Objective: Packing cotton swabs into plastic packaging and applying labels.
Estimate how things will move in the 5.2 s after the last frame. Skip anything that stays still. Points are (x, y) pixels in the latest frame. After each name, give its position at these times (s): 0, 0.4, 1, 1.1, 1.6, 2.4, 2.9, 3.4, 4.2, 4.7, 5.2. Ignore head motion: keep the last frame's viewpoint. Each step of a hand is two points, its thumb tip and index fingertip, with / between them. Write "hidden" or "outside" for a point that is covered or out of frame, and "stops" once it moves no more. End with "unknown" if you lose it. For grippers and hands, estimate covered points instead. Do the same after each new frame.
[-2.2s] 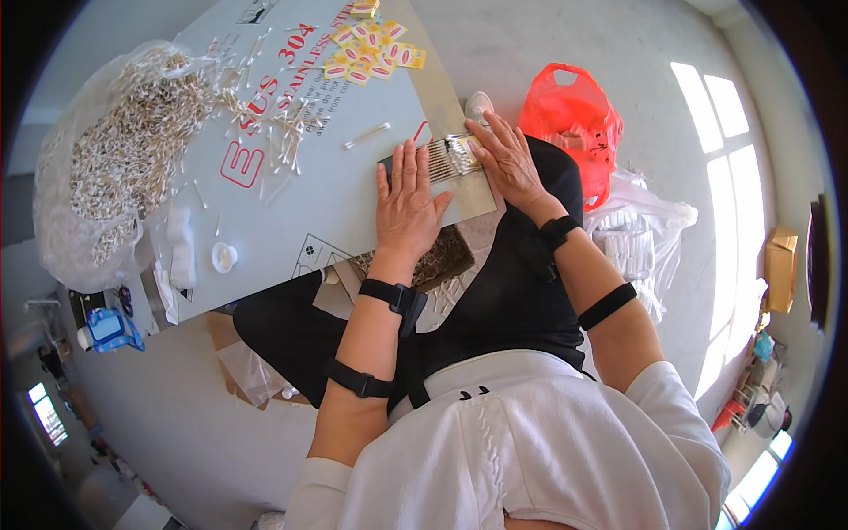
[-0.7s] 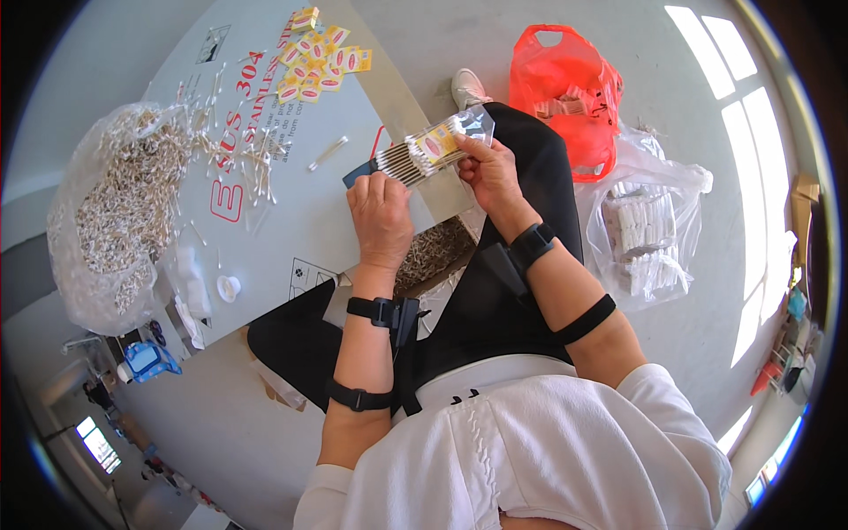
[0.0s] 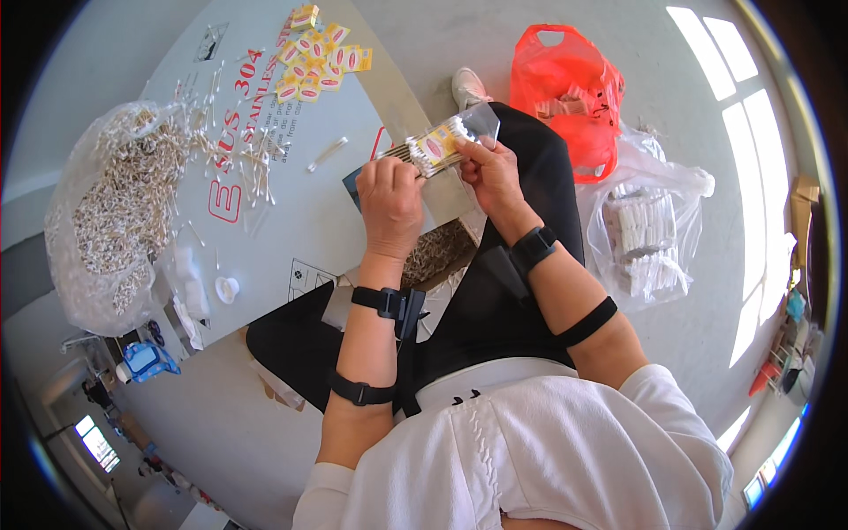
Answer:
clear cotton swab packet with yellow label: (447, 142) (446, 145) (443, 148) (447, 146) (454, 138) (467, 134) (469, 133) (469, 134) (517, 119) (421, 215) (397, 231)
dark blue patterned plastic strip: (417, 159) (407, 171) (397, 177) (394, 178) (394, 175) (396, 167) (408, 156) stops
row of wooden cotton swabs: (404, 159) (407, 166) (425, 154) (429, 152) (435, 148) hidden hidden hidden hidden hidden hidden
left hand: (423, 183)/(415, 176) (386, 159)/(357, 137) (395, 139)/(389, 119) (401, 135)/(397, 114) (410, 156)/(397, 136) (390, 149)/(407, 142) (366, 149)/(393, 141) (376, 149)/(405, 145) (400, 157)/(406, 149) (407, 255)/(407, 209) (407, 248)/(400, 213)
right hand: (457, 141)/(468, 145) (469, 114)/(459, 103) (454, 124)/(451, 110) (455, 124)/(450, 110) (449, 128)/(450, 111) (462, 117)/(461, 108) (457, 124)/(457, 110) (455, 125)/(457, 110) (514, 99)/(508, 87) (418, 186)/(406, 185) (394, 203)/(380, 204)

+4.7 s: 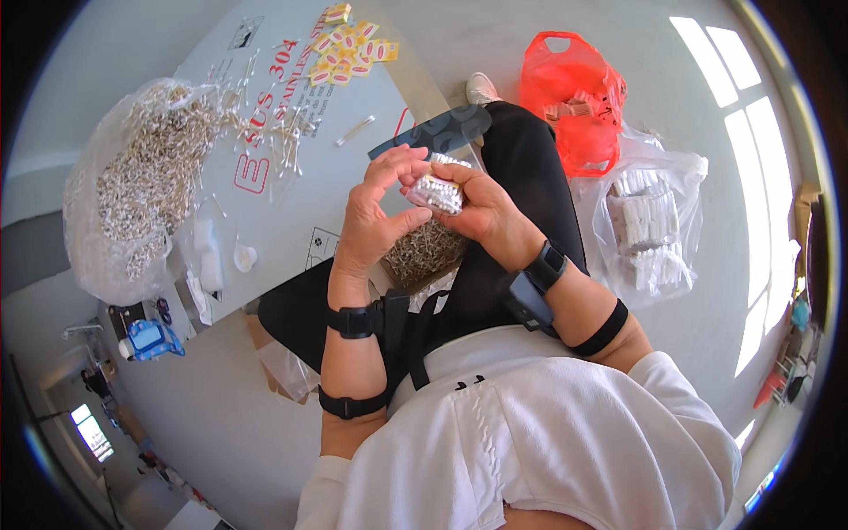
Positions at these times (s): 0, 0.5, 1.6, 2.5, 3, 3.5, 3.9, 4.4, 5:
clear cotton swab packet with yellow label: (439, 188) (415, 204) (409, 181) (407, 185) (408, 180) (407, 178) (406, 171) (413, 169) (391, 166)
left hand: (427, 215)/(429, 170) (425, 215)/(419, 184) (400, 195)/(394, 183) (404, 192)/(401, 185) (399, 182)/(386, 185) (399, 179)/(391, 183) (401, 172)/(395, 171) (407, 165)/(399, 165) (390, 205)/(392, 195)
right hand: (437, 161)/(425, 162) (413, 181)/(400, 182) (426, 182)/(428, 175) (412, 188)/(412, 179) (416, 174)/(425, 164) (417, 170)/(429, 162) (414, 165)/(419, 154) (421, 166)/(423, 157) (418, 195)/(418, 190)

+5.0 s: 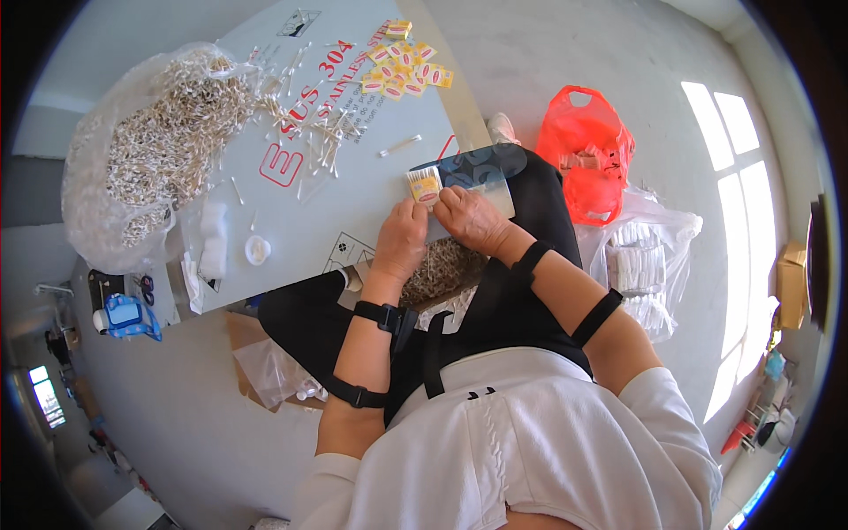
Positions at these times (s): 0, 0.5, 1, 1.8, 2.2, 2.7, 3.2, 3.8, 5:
clear cotton swab packet with yellow label: (425, 187) hidden hidden (424, 193) (425, 201) (431, 234) (412, 221) (426, 219) (423, 204)
left hand: (417, 224)/(423, 215) (464, 148)/(445, 115) (462, 157)/(441, 123) (412, 166)/(401, 141) (413, 212)/(416, 195) (411, 215)/(411, 215) (389, 219)/(388, 214) (407, 217)/(411, 209) (421, 200)/(410, 203)
right hand: (446, 219)/(447, 214) (448, 229)/(451, 222) (451, 238)/(454, 231) (449, 228)/(447, 219) (451, 202)/(450, 192) (430, 215)/(436, 208) (458, 197)/(459, 185) (438, 207)/(438, 205) (427, 200)/(432, 198)

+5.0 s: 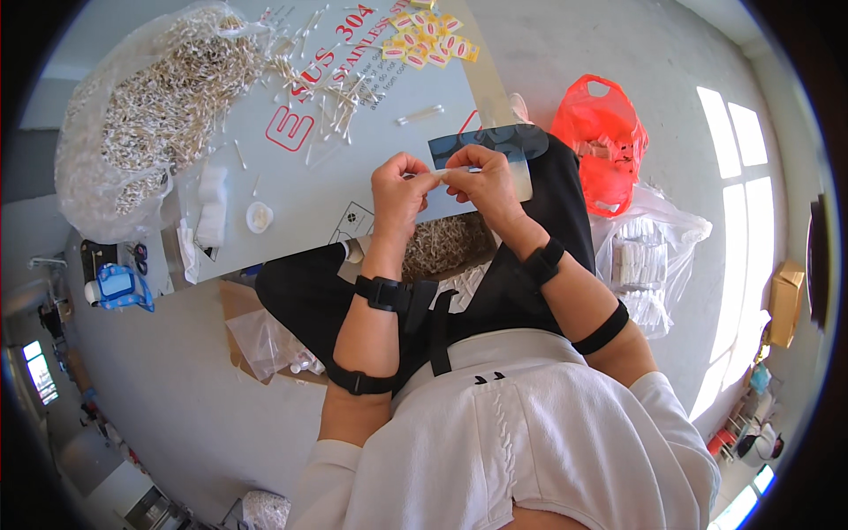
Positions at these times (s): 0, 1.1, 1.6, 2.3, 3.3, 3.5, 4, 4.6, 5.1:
clear cotton swab packet with yellow label: (439, 178) (443, 177) (442, 182) (445, 180) (445, 180) (444, 175) (455, 176) (456, 244) (447, 253)
left hand: (437, 174)/(425, 176) (442, 176)/(436, 174) (436, 185)/(432, 179) (445, 179)/(437, 177) (434, 183)/(425, 184) (432, 176)/(425, 178) (446, 216)/(437, 211) (492, 258)/(470, 222) (489, 264)/(471, 234)
right hand: (443, 175)/(448, 172) (446, 177)/(446, 176) (450, 180)/(449, 172) (450, 176)/(450, 169) (460, 178)/(464, 174) (454, 175)/(460, 172) (465, 171)/(452, 184) (457, 239)/(445, 210) (452, 247)/(441, 216)

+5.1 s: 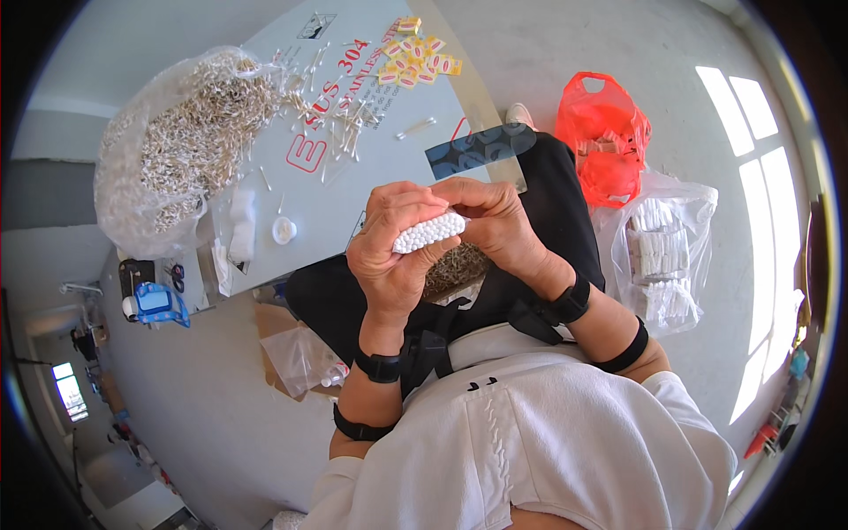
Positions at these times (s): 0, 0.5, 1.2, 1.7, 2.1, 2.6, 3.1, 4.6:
clear cotton swab packet with yellow label: (429, 232) (437, 220) (434, 206) (440, 202) (437, 201) (447, 194) (448, 190) (455, 175)
left hand: (465, 236)/(442, 209) (448, 233)/(427, 205) (460, 216)/(451, 187) (461, 213)/(456, 186) (457, 210)/(451, 187) (444, 205)/(438, 185) (443, 203)/(433, 185) (385, 209)/(386, 207)
right hand: (439, 231)/(424, 203) (442, 225)/(431, 196) (441, 198)/(433, 180) (447, 199)/(440, 178) (445, 203)/(438, 183) (450, 200)/(441, 182) (447, 208)/(441, 192) (476, 176)/(468, 159)

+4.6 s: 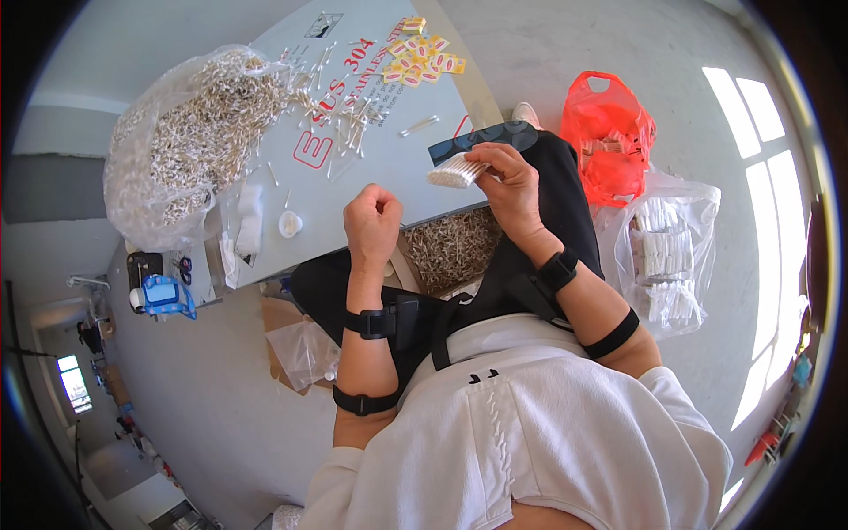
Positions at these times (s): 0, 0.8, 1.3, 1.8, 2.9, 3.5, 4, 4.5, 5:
clear cotton swab packet with yellow label: (457, 171) (445, 198) (441, 198) (440, 199) (441, 202) (443, 204) (447, 206) (444, 209) (436, 208)
left hand: (389, 203)/(390, 202) (421, 202)/(411, 177) (439, 210)/(435, 189) (442, 209)/(434, 192) (435, 218)/(436, 185) (435, 209)/(437, 187) (436, 195)/(443, 193) (444, 208)/(440, 197) (416, 189)/(421, 194)
right hand: (477, 173)/(470, 156) (451, 197)/(449, 184) (459, 199)/(443, 186) (453, 204)/(444, 188) (456, 202)/(445, 186) (457, 201)/(446, 187) (458, 183)/(448, 193) (467, 176)/(458, 191) (457, 196)/(452, 206)

